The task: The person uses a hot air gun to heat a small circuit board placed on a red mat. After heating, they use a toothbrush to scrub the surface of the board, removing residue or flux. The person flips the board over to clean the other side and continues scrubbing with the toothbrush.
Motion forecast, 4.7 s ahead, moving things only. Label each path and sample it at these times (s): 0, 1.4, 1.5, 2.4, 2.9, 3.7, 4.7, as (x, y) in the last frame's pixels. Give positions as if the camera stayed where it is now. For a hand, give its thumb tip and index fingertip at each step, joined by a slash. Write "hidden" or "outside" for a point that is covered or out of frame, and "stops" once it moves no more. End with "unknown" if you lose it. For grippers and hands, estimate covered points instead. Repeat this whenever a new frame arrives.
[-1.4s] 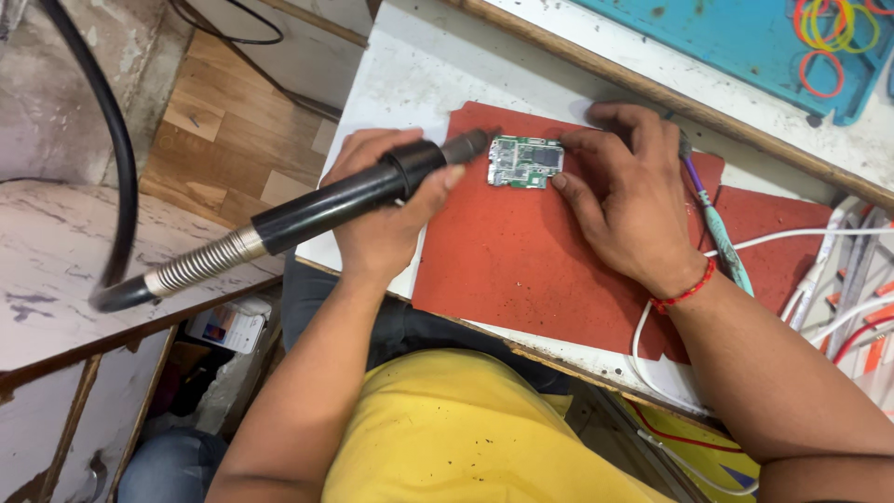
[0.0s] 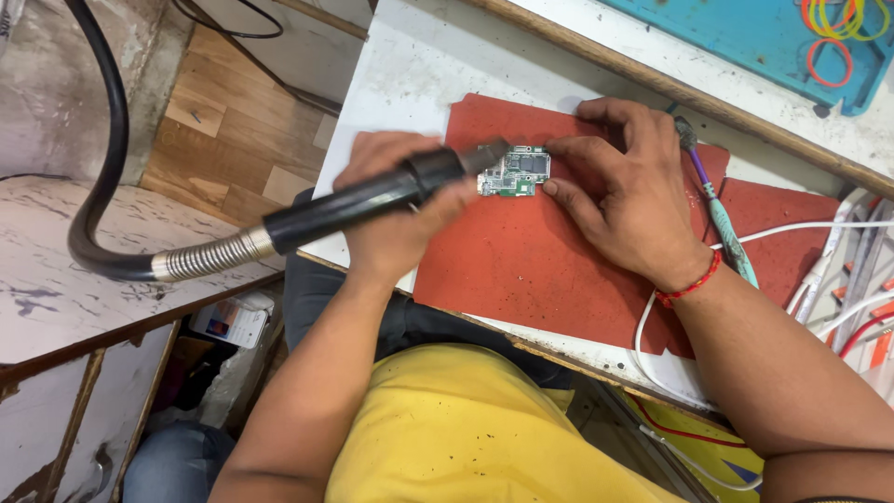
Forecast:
black hot air gun: (360, 200) (402, 190) (289, 81) outside hidden hidden hidden
purple and teal toothbrush: (714, 204) (714, 204) (714, 204) (714, 204) (707, 94) (518, 193) (554, 136)
small green circuit board: (513, 169) (552, 265) (552, 265) (552, 265) (552, 265) (493, 168) (515, 169)
left hand: (475, 189)/(437, 148) (362, 221)/(356, 184) (253, 136)/(249, 101) outside (474, 162)/(426, 70) (503, 202)/(487, 158) (509, 197)/(485, 160)
right hand: (549, 186)/(555, 149) (585, 257)/(621, 176) (591, 263)/(630, 179) (551, 256)/(570, 200) (703, 123)/(737, 92) (559, 259)/(530, 188) (589, 216)/(558, 152)

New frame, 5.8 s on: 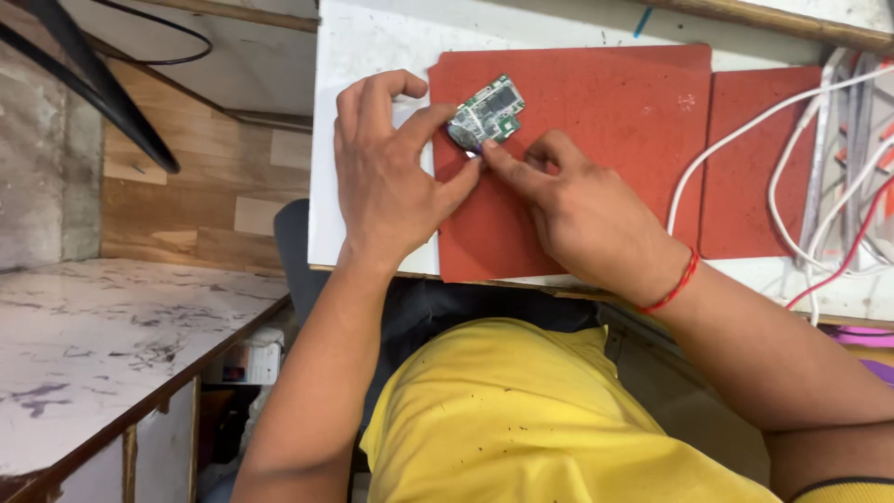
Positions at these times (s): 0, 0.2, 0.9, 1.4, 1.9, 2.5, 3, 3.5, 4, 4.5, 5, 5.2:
purple and teal toothbrush: (478, 144) (472, 149) (510, 115) (494, 79) (487, 127) (499, 124) (497, 149) (470, 127) (499, 118) (520, 88) (506, 102) (503, 97)
small green circuit board: (486, 115) (469, 118) (454, 116) (467, 114) (491, 107) (493, 127) (482, 132) (536, 117) (521, 108) (529, 98) (539, 92) (542, 89)
left hand: (474, 159)/(454, 116) (471, 165)/(442, 120) (480, 165)/(449, 126) (480, 159)/(446, 115) (479, 154)/(449, 116) (485, 161)/(452, 117) (482, 165)/(446, 99) (484, 153)/(448, 95) (485, 155)/(459, 109) stops
right hand: (553, 176)/(505, 125) (535, 184)/(491, 131) (561, 154)/(517, 99) (556, 155)/(499, 105) (557, 163)/(504, 117) (558, 169)/(506, 131) (557, 179)/(502, 138) (552, 172)/(495, 116) (559, 160)/(513, 106) (570, 162)/(528, 103) (561, 159)/(517, 107) (557, 156)/(513, 101)

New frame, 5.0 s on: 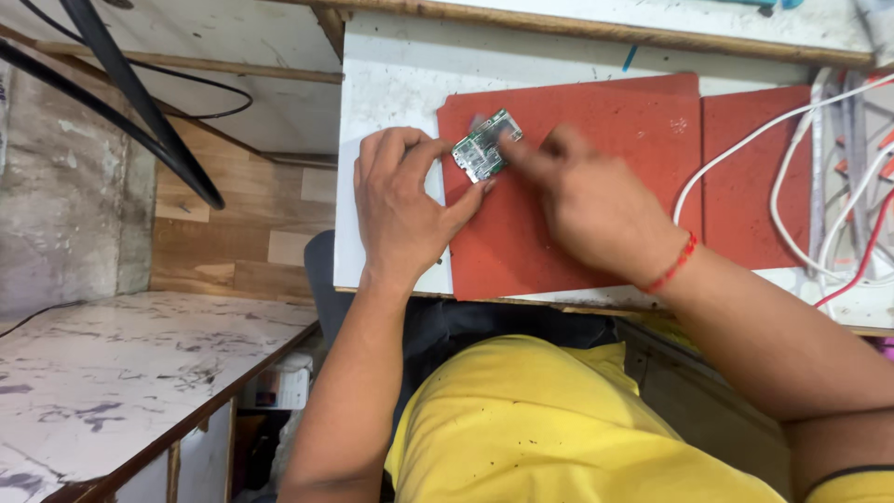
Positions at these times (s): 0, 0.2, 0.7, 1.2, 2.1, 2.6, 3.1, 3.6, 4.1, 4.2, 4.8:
purple and teal toothbrush: (493, 136) (490, 132) (486, 163) (481, 156) (490, 154) (496, 148) (510, 141) (499, 131) (491, 131) (484, 160) (491, 148)
small green circuit board: (486, 147) (487, 145) (491, 139) (491, 140) (488, 142) (490, 147) (488, 148) (471, 157) (462, 154) (466, 155) (460, 149)
left hand: (484, 185)/(450, 150) (483, 184)/(450, 149) (481, 183)/(450, 142) (479, 180)/(455, 140) (479, 186)/(452, 149) (487, 186)/(454, 151) (485, 185)/(455, 150) (462, 200)/(435, 167) (449, 207)/(426, 169) stops
right hand: (549, 183)/(504, 139) (545, 180)/(500, 133) (546, 196)/(495, 158) (556, 191)/(502, 141) (551, 191)/(507, 146) (548, 182)/(508, 136) (549, 181)/(521, 132) (556, 201)/(505, 140) (541, 200)/(492, 140) (541, 202)/(493, 139) (538, 199)/(489, 146)

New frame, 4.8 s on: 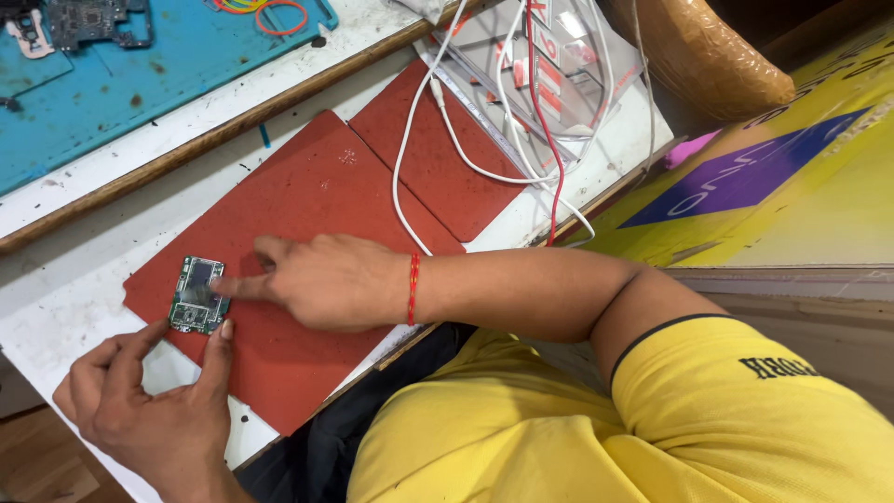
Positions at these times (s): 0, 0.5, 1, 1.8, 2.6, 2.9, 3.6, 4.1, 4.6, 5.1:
purple and teal toothbrush: (205, 286) (209, 271) (194, 263) (211, 315) (195, 285) (196, 283) (196, 301) (207, 275) (199, 296) (228, 325)
small green circuit board: (198, 295) (206, 290) (193, 296) (190, 296) (191, 315) (195, 310) (200, 313) (191, 308) (206, 303) (219, 310)
left hand: (228, 339)/(173, 336) (229, 330)/(176, 325) (223, 325)/(162, 324) (225, 329)/(153, 327) (218, 337)/(158, 329) (224, 335)/(165, 334) (221, 332)/(156, 345) (216, 335)/(154, 344) (234, 328)/(166, 329) (238, 332)/(143, 329)
right hand: (286, 289)/(206, 284) (296, 294)/(218, 282) (281, 261)/(204, 248) (297, 301)/(217, 303) (276, 287)/(209, 289) (282, 279)/(209, 285) (268, 293)/(206, 301) (278, 259)/(211, 275) (276, 275)/(210, 290) (282, 315)/(223, 317)

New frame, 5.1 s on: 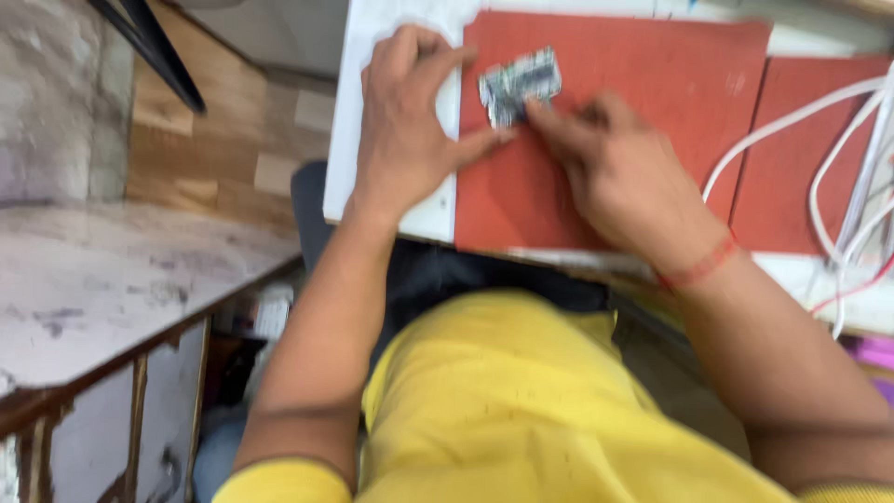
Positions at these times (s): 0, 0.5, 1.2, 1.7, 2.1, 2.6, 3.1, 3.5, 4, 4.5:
purple and teal toothbrush: (521, 106) (531, 69) (523, 89) (508, 80) (532, 105) (514, 83) (546, 35) (529, 68) (559, 33) (535, 58)
small green circuit board: (520, 87) (517, 69) (514, 70) (522, 53) (523, 62) (525, 58) (528, 61) (535, 52) (522, 68) (523, 67)
left hand: (502, 120)/(465, 39) (499, 118)/(474, 65) (502, 114)/(473, 66) (503, 114)/(473, 59) (508, 118)/(473, 58) (510, 111)/(486, 40) (512, 108)/(487, 54) (512, 108)/(488, 56) (507, 118)/(478, 62) (507, 117)/(477, 56)
right hand: (564, 144)/(527, 95) (582, 128)/(539, 72) (575, 155)/(533, 94) (571, 137)/(522, 79) (593, 161)/(541, 99) (579, 145)/(531, 87) (604, 100)/(563, 35) (586, 127)/(547, 66) (599, 89)/(572, 27) (580, 125)/(543, 64)

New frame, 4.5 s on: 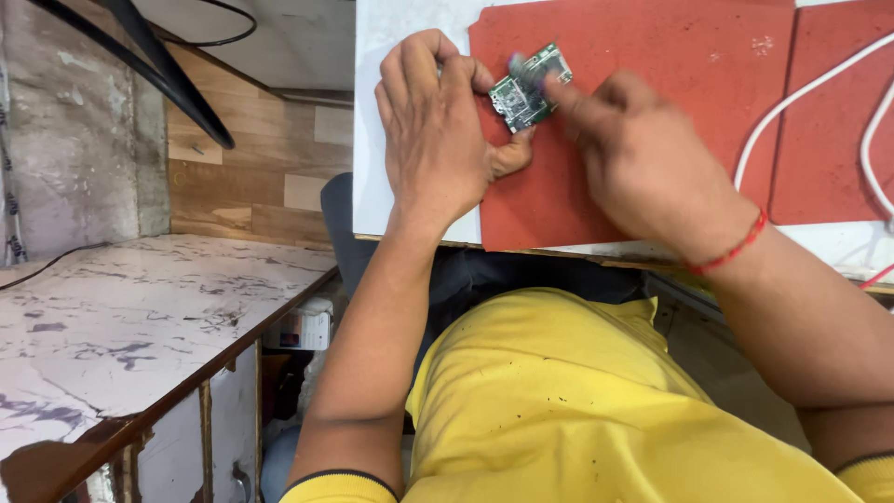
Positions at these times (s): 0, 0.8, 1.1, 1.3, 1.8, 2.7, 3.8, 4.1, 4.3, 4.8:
purple and teal toothbrush: (538, 80) (538, 69) (545, 98) (544, 107) (545, 128) (558, 56) (521, 100) (566, 52) (542, 69) (555, 47)
left hand: (517, 136)/(482, 84) (515, 138)/(479, 88) (521, 130)/(486, 87) (527, 131)/(498, 91) (529, 142)/(478, 62) (528, 127)/(502, 78) (517, 119)/(481, 75) (518, 128)/(483, 84) stops
right hand: (590, 137)/(547, 85) (585, 124)/(550, 75) (601, 151)/(562, 103) (615, 159)/(560, 110) (606, 166)/(558, 121) (609, 114)/(571, 59) (597, 154)/(539, 99) (606, 108)/(573, 45) (598, 131)/(553, 74) (606, 99)/(568, 39)

